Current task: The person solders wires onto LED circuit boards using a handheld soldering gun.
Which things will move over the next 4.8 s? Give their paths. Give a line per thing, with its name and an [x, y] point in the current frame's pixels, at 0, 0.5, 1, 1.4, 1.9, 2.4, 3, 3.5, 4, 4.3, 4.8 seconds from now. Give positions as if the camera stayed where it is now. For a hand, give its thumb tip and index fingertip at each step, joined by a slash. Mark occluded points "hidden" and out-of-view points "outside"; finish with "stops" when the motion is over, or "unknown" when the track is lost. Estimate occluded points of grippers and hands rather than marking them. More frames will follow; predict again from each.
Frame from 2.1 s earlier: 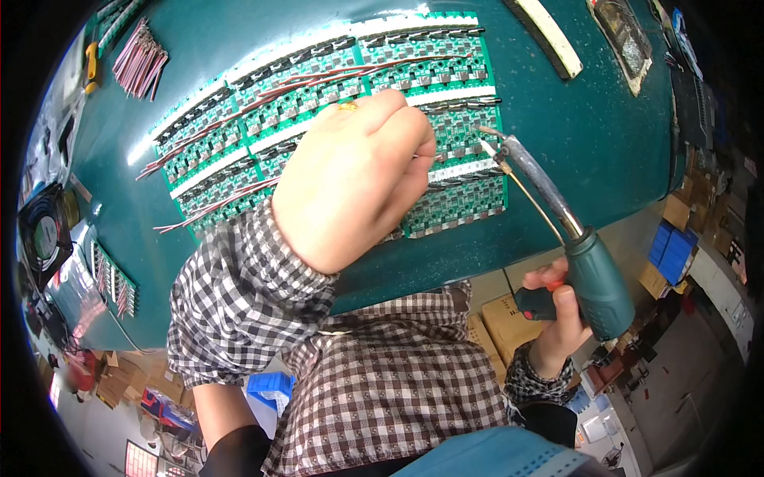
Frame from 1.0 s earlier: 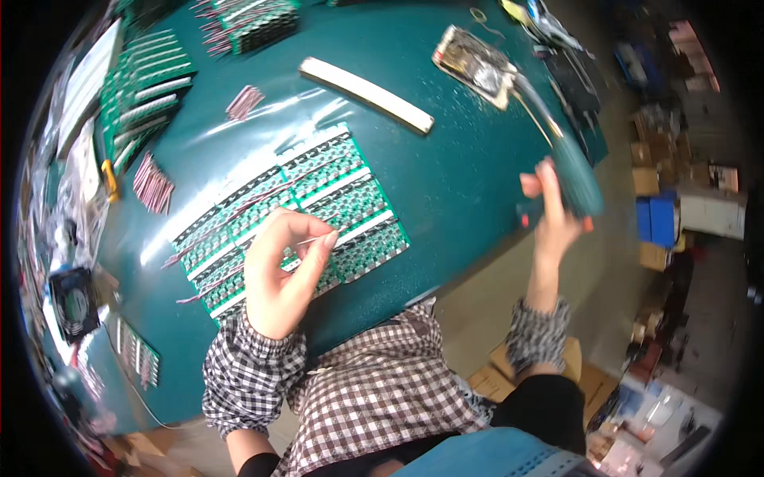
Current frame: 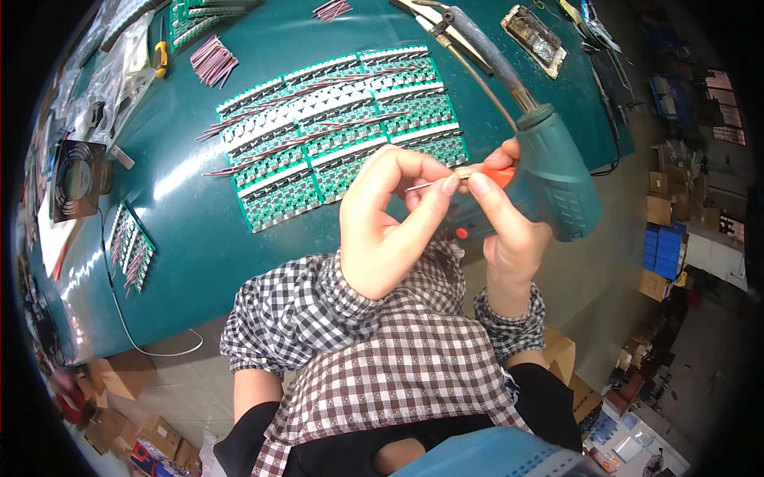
green soldering gun with orange trigger: [548, 143] [543, 156] [554, 153] [552, 168] [530, 136] [529, 126] [532, 123] [550, 132] [608, 139] [605, 174] [583, 196]
short red and white wire: [437, 181] [440, 180] [466, 170] [470, 171] [462, 173] [459, 162] [462, 157] [464, 143] [438, 152] [440, 144] [413, 142]
left hand: [449, 189]/[440, 181] [452, 180]/[443, 171] [471, 175]/[467, 166] [474, 176]/[473, 168] [454, 184]/[459, 175] [458, 171]/[450, 166] [461, 163]/[453, 159] [457, 147]/[453, 146] [438, 157]/[431, 155] [441, 149]/[434, 148] [413, 148]/[407, 146]
right hand: [476, 180]/[498, 140] [476, 186]/[504, 150] [488, 174]/[519, 145] [490, 185]/[517, 158] [469, 170]/[492, 139] [473, 159]/[495, 130] [476, 156]/[499, 125] [494, 158]/[518, 133] [593, 140]/[588, 139] [607, 190]/[584, 175] [592, 208]/[559, 200]

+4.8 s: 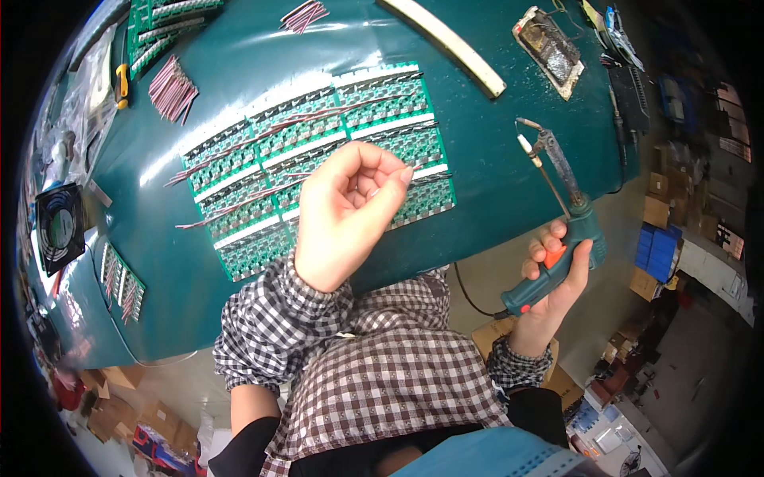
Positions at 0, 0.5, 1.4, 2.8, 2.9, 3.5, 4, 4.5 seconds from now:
green soldering gun with orange trigger: [583, 227] [564, 225] [553, 228] [544, 234] [541, 236] [536, 238] stops
short red and white wire: [406, 171] [367, 159] [394, 159] stops
left hand: [405, 178]/[399, 174] [375, 158]/[368, 155] [396, 156]/[394, 151] stops
right hand: [590, 240]/[557, 228] [562, 249]/[539, 223] [545, 251]/[527, 232] [525, 259]/[516, 235] [517, 263]/[513, 236] [512, 264]/[511, 236] [496, 278]/[520, 236] [493, 277]/[516, 239]

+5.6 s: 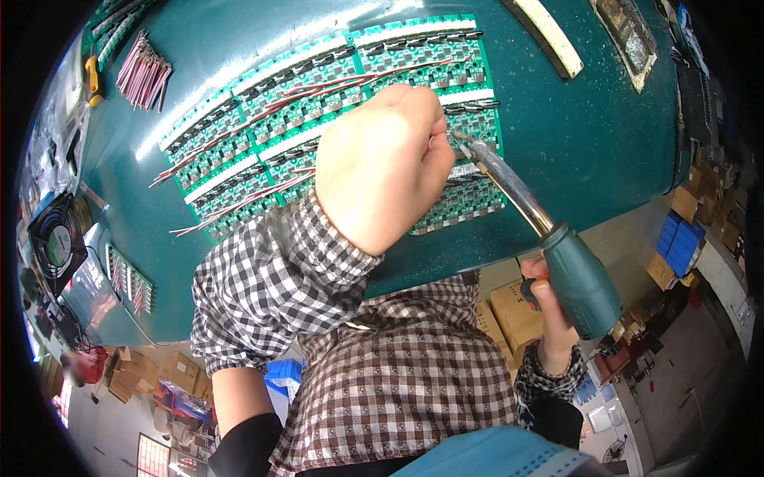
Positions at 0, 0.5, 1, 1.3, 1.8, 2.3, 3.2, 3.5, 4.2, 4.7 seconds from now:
green soldering gun with orange trigger: [568, 255] [572, 257] [572, 258] [574, 259] [611, 247] [597, 262] [601, 247] [593, 244] [596, 220] [581, 204]
short red and white wire: [432, 140] [432, 139] [432, 139] [434, 139] [444, 113] [505, 154] [430, 135] [433, 139] [437, 140] hidden
right hand: [518, 287]/[545, 252] [520, 289]/[547, 254] [520, 289]/[546, 258] [523, 288]/[549, 257] [602, 276]/[574, 245] [589, 296]/[559, 260] [594, 275]/[570, 242] [583, 275]/[562, 240] [584, 248]/[562, 218] [578, 239]/[551, 208]

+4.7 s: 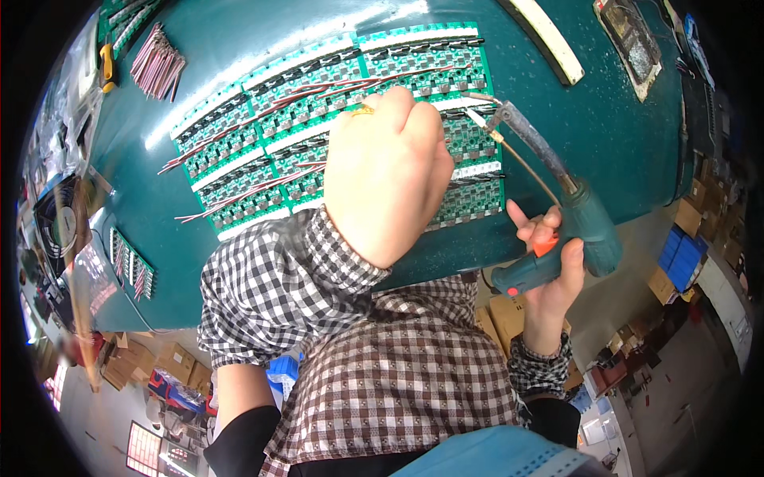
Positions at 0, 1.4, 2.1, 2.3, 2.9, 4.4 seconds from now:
green soldering gun with orange trigger: [583, 209] [585, 250] [582, 248] [580, 245] [579, 243] [578, 251]
right hand: [578, 243]/[553, 212] [563, 276]/[555, 248] [559, 274]/[554, 246] [556, 273]/[551, 243] [554, 272]/[550, 243] [547, 281]/[551, 248]

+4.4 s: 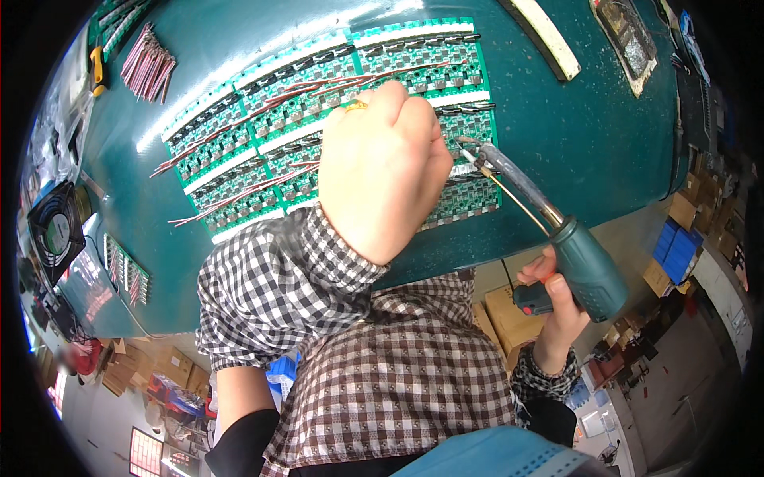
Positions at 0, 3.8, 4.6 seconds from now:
green soldering gun with orange trigger: [577, 248] [575, 251] [608, 186]
short red and white wire: [446, 138] [447, 139] [429, 145]
left hand: [423, 140]/[422, 135] [423, 143]/[422, 135] [409, 156]/[409, 149]
right hand: [545, 279]/[549, 245] [544, 278]/[547, 248] [614, 208]/[574, 186]

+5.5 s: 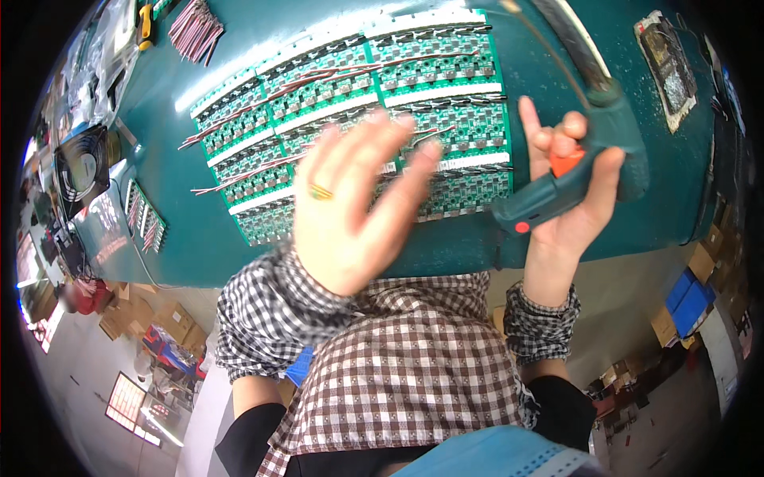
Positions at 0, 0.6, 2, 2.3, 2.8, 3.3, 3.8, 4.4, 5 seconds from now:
green soldering gun with orange trigger: [611, 125] [624, 143] [629, 142] [628, 146] [631, 143] [630, 146] [675, 164] [650, 116] [654, 125]
left hand: [403, 193]/[432, 149] [431, 191]/[444, 145] [438, 190]/[454, 141] [437, 191]/[454, 144] [440, 187]/[469, 143] [436, 205]/[457, 156] [397, 106]/[461, 31] outside outside
right hand: [626, 161]/[569, 127] [641, 184]/[591, 144] [642, 185]/[597, 147] [642, 188]/[597, 150] [643, 185]/[598, 147] [640, 187]/[596, 152] [679, 191]/[646, 156] [646, 130]/[619, 105] [650, 138]/[625, 111]

